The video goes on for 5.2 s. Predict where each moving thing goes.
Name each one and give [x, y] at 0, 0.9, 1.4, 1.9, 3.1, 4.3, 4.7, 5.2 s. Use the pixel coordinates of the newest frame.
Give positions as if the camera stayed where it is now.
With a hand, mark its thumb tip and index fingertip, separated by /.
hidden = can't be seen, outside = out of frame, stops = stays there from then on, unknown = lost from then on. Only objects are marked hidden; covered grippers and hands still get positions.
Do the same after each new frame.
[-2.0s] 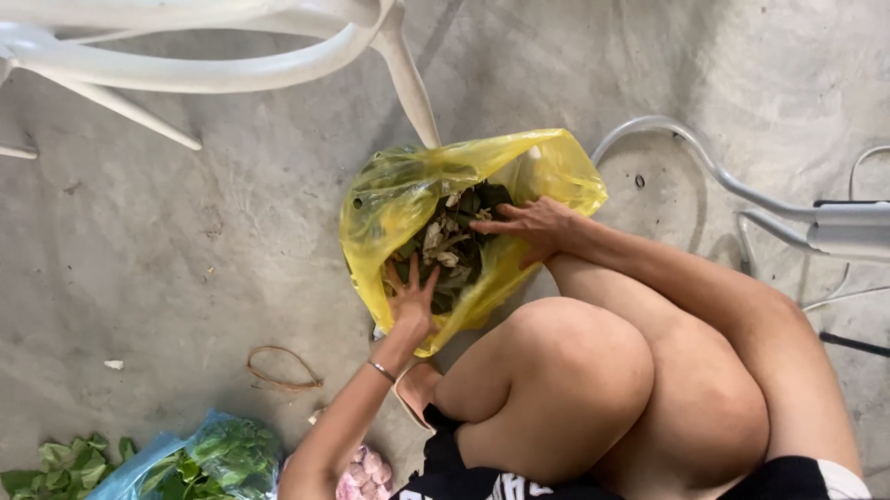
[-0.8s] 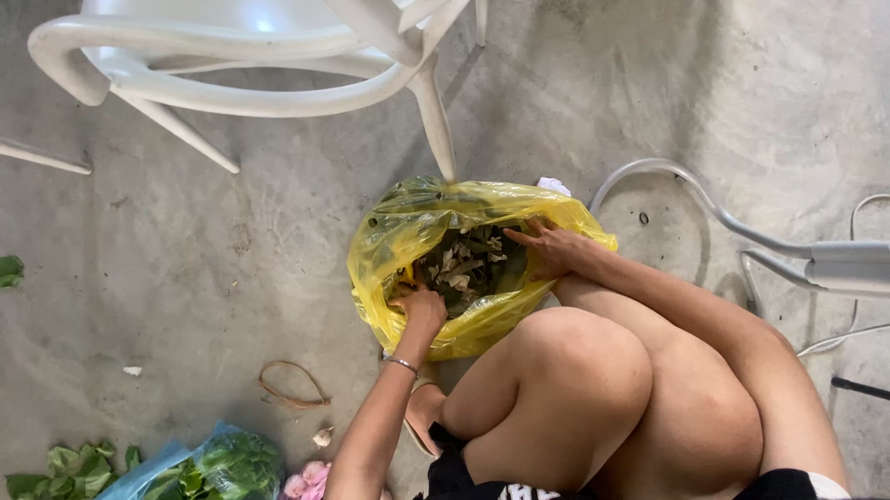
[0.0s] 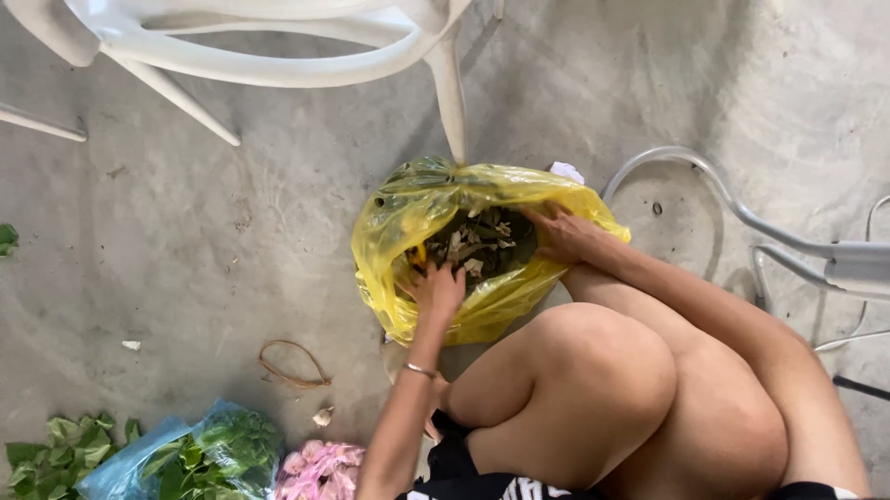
yellow plastic bag of vegetable scraps: [473, 250] [466, 251] [461, 253] [432, 268] [133, 416] [112, 441] [145, 490] [145, 490]
small garlic bulb: [324, 415] [324, 415] [324, 415] [324, 415] hidden hidden [211, 369] [213, 344]
left hand: [464, 273]/[449, 269] [440, 232]/[427, 206] [428, 248]/[427, 230] [376, 299]/[360, 281] [249, 468]/[235, 452] outside [180, 406]/[173, 390] [198, 364]/[200, 362]
right hand: [539, 254]/[523, 205] [529, 230]/[517, 185] [526, 227]/[521, 180] [503, 250]/[465, 199] [269, 339]/[252, 376] [243, 381]/[212, 386] [177, 389]/[171, 383] [176, 387]/[186, 379]

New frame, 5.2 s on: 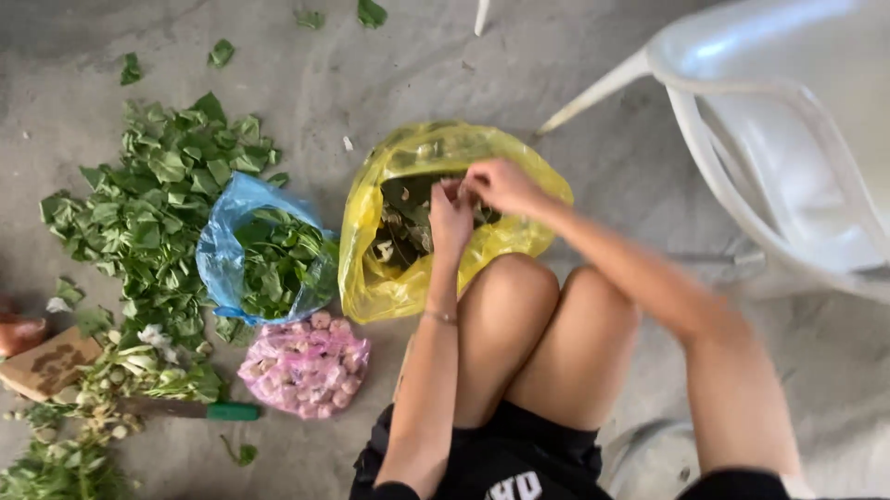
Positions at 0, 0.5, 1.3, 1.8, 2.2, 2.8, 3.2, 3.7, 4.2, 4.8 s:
small garlic bulb: [460, 190] [459, 209] [455, 242] [450, 236] [438, 235] [454, 229] [456, 228] [464, 231] [467, 234] [475, 225]
left hand: [467, 194]/[457, 191] [471, 217]/[460, 214] [466, 254]/[454, 253] [455, 240]/[447, 229] [429, 236]/[436, 220] [436, 228]/[449, 233] [451, 230]/[459, 231] [463, 231]/[468, 231] [466, 232]/[470, 235] [455, 226]/[468, 228]
right hand: [466, 193]/[468, 194] [460, 210]/[465, 206] [452, 242]/[467, 247] [458, 214]/[468, 226] [453, 225]/[447, 213] [450, 214]/[451, 217] [457, 227]/[462, 224] [469, 231]/[471, 230] [467, 232]/[474, 233] [477, 213]/[472, 225]

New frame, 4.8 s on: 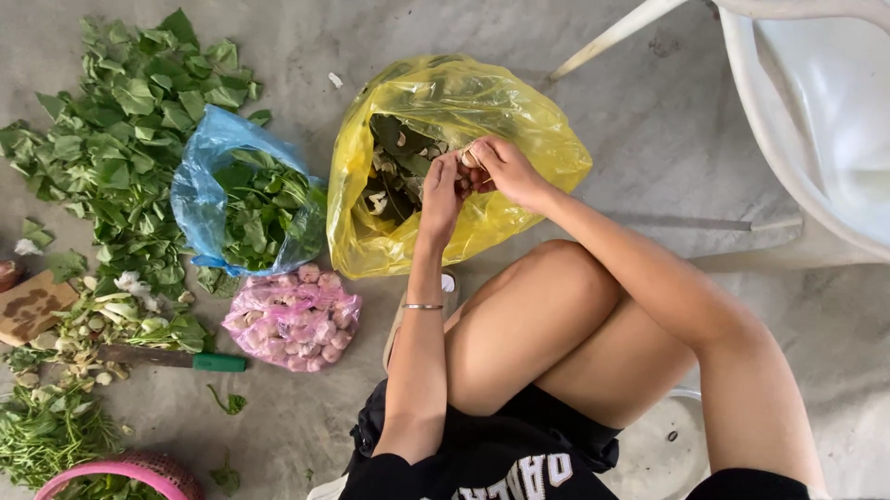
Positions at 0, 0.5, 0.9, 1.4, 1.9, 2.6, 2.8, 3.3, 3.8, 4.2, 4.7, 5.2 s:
small garlic bulb: [469, 160] [453, 157] [452, 154] [442, 155] [430, 147] [431, 140] [435, 137] [445, 132] [444, 132] [448, 132] [455, 143] [452, 151]
left hand: [450, 158]/[464, 161] [450, 154]/[463, 164] [448, 154]/[466, 165] [423, 153]/[447, 165] [422, 147]/[444, 147] [425, 141]/[439, 138] [432, 137]/[450, 141] [435, 135]/[457, 130] [434, 133]/[460, 143] [434, 128]/[458, 155] [442, 139]/[455, 166] [446, 147]/[459, 170]
right hand: [477, 144]/[469, 158] [459, 153]/[464, 160] [456, 152]/[460, 156] [453, 142]/[449, 144] [435, 167]/[437, 152] [436, 154]/[447, 132] [438, 134]/[450, 124] [433, 133]/[446, 122] [442, 132]/[451, 123] [463, 121]/[457, 123] [460, 143]/[468, 133] [465, 143]/[473, 153]

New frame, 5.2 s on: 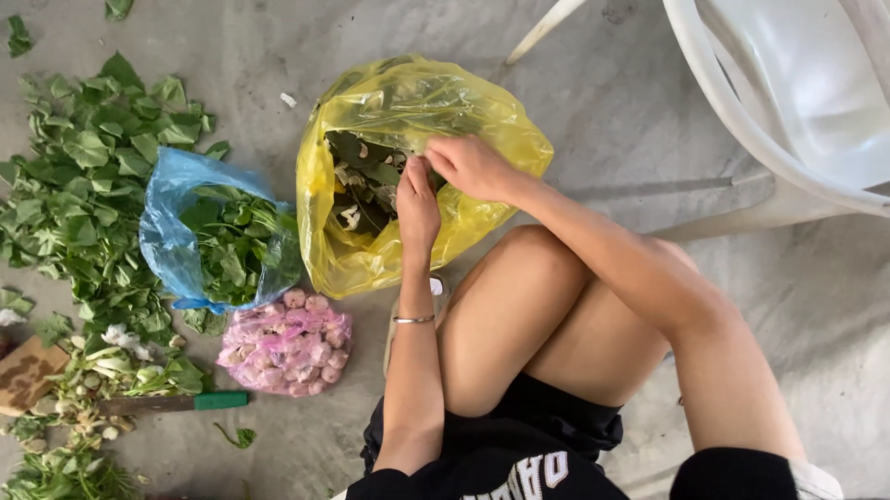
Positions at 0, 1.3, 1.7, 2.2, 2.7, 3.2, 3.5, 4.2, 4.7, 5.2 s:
small garlic bulb: [421, 160] [420, 158] [421, 167] [417, 155] [418, 158] [421, 156] [423, 159] [418, 171] stops
left hand: [413, 158]/[432, 178] [411, 161]/[436, 186] [418, 166]/[427, 194] [407, 159]/[432, 161] [417, 160]/[416, 160] [424, 164]/[427, 158] [425, 166]/[431, 158] [418, 177]/[429, 182] [421, 179]/[423, 198] [412, 177]/[426, 191]
right hand: [433, 150]/[442, 157] [414, 153]/[438, 178] [419, 160]/[432, 173] [422, 139]/[426, 152] [431, 160]/[441, 165] [431, 160]/[445, 165] [433, 164]/[440, 162] [431, 179]/[432, 167] [422, 176]/[419, 173] [421, 170]/[426, 158]

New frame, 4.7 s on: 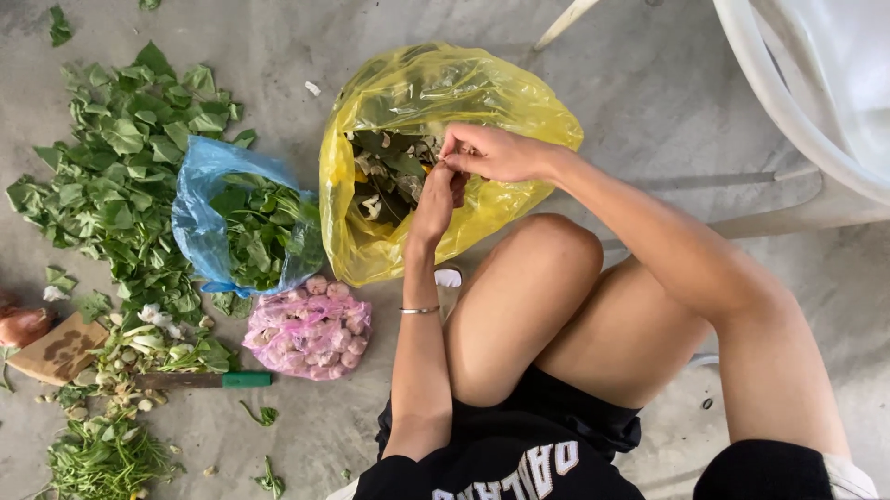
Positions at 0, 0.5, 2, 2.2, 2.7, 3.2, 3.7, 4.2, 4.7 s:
yellow plastic bag of vegetable scraps: [438, 158] [438, 158] [472, 116] [468, 117] [460, 125] stops
small garlic bulb: [444, 162] [443, 162] [411, 237] [400, 216] [427, 162] [431, 152] [427, 153] [422, 163] [425, 155]
left hand: [450, 165]/[452, 184] [441, 163]/[455, 178] [404, 243]/[413, 230] [391, 218]/[396, 212] [426, 168]/[424, 171] [433, 159]/[440, 161] [425, 159]/[435, 162] [419, 164]/[422, 176] [425, 158]/[431, 174]
right hand: [450, 162]/[447, 159] [450, 156]/[455, 143] [424, 225]/[419, 221] [417, 211]/[412, 204] [441, 166]/[439, 154] [439, 155]/[439, 147] [436, 152]/[432, 145] [435, 161]/[427, 157] [445, 154]/[437, 152]

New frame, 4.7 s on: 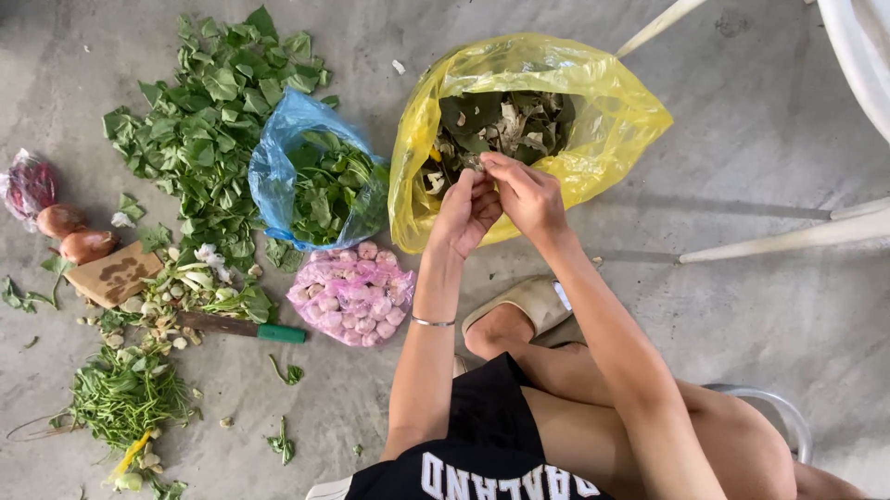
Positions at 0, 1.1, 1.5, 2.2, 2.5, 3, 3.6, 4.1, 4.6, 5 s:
small garlic bulb: [480, 168] [482, 164] [500, 153] [500, 158] [493, 154] [493, 149] [520, 131] [507, 137] [507, 143] [507, 147]
left hand: [478, 172]/[481, 186] [486, 165]/[480, 164] [495, 156]/[496, 151] [498, 163]/[495, 161] [494, 157]/[492, 154] [484, 148]/[482, 152] [506, 146]/[502, 136] [509, 146]/[504, 146] [507, 148]/[500, 145] [507, 157]/[502, 154]
right hand: [499, 170]/[494, 166] [516, 153]/[508, 142] [511, 154]/[507, 148] [507, 157]/[508, 151] [500, 150]/[503, 152] [512, 137]/[505, 135] [533, 124]/[526, 128] [515, 129]/[515, 133] [513, 138]/[512, 138] [516, 140]/[508, 138]

